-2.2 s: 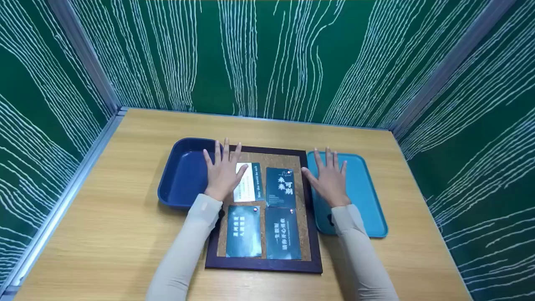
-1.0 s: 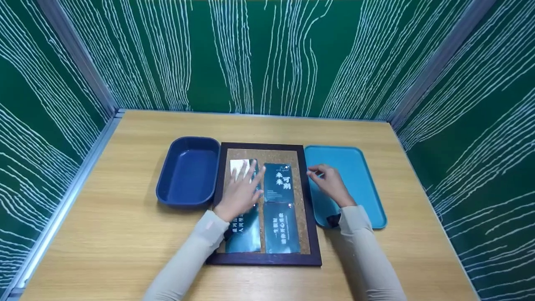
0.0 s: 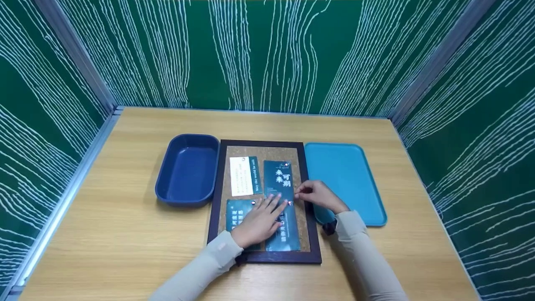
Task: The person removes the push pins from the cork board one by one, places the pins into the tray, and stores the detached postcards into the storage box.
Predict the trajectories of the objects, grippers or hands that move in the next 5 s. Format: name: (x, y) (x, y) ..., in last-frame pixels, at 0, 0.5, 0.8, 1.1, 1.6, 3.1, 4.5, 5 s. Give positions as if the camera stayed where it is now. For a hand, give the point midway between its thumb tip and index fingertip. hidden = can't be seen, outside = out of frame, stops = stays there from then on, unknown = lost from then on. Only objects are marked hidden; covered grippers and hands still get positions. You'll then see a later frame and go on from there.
left hand: (296, 210) (298, 220) (298, 223) unknown

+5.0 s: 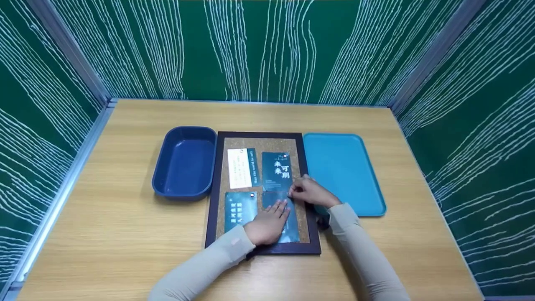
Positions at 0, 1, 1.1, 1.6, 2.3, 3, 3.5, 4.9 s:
small metal push pin: (289, 196) (290, 196) (290, 196) (290, 196) (292, 192) (303, 179) (314, 171) (335, 162)
right hand: (300, 193) (302, 193) (302, 193) (302, 193) (304, 187) (314, 175) (325, 169) (347, 160)

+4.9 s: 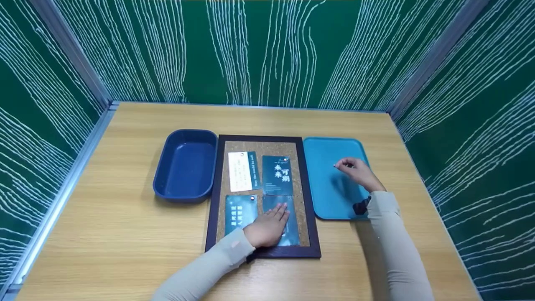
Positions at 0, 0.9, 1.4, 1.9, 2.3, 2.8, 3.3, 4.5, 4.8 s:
small metal push pin: (334, 166) (336, 166) (339, 184) stops
right hand: (347, 164) (348, 163) (350, 164) (350, 163) (350, 161) (340, 164) (324, 174) (309, 191) (308, 191)

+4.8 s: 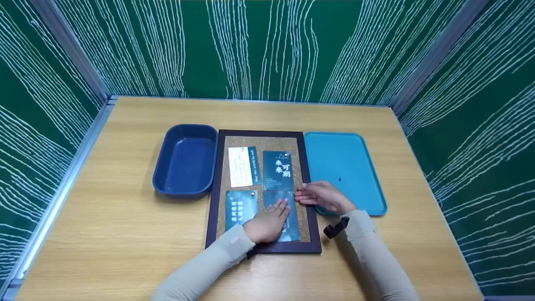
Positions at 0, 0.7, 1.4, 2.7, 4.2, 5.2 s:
right hand: (309, 186) (311, 187) (310, 187) (307, 191) (304, 196) (305, 197)

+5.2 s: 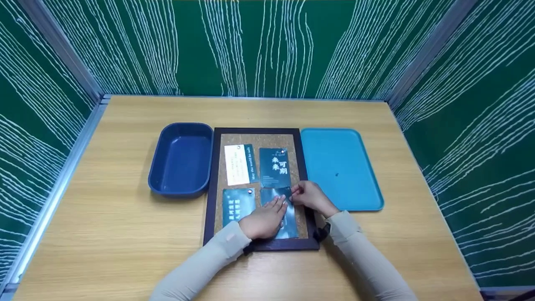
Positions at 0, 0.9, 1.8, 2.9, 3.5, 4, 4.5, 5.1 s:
left hand: (295, 211) (288, 178) (227, 144) (164, 142) (163, 152) stops

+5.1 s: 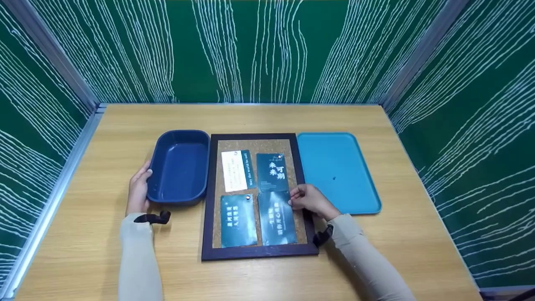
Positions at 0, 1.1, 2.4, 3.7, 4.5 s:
teal postcard with two lines of white text: (277, 217) (273, 198) (233, 164) (192, 160) (183, 163)
right hand: (300, 199) (298, 180) (262, 147) (223, 144) (214, 147)

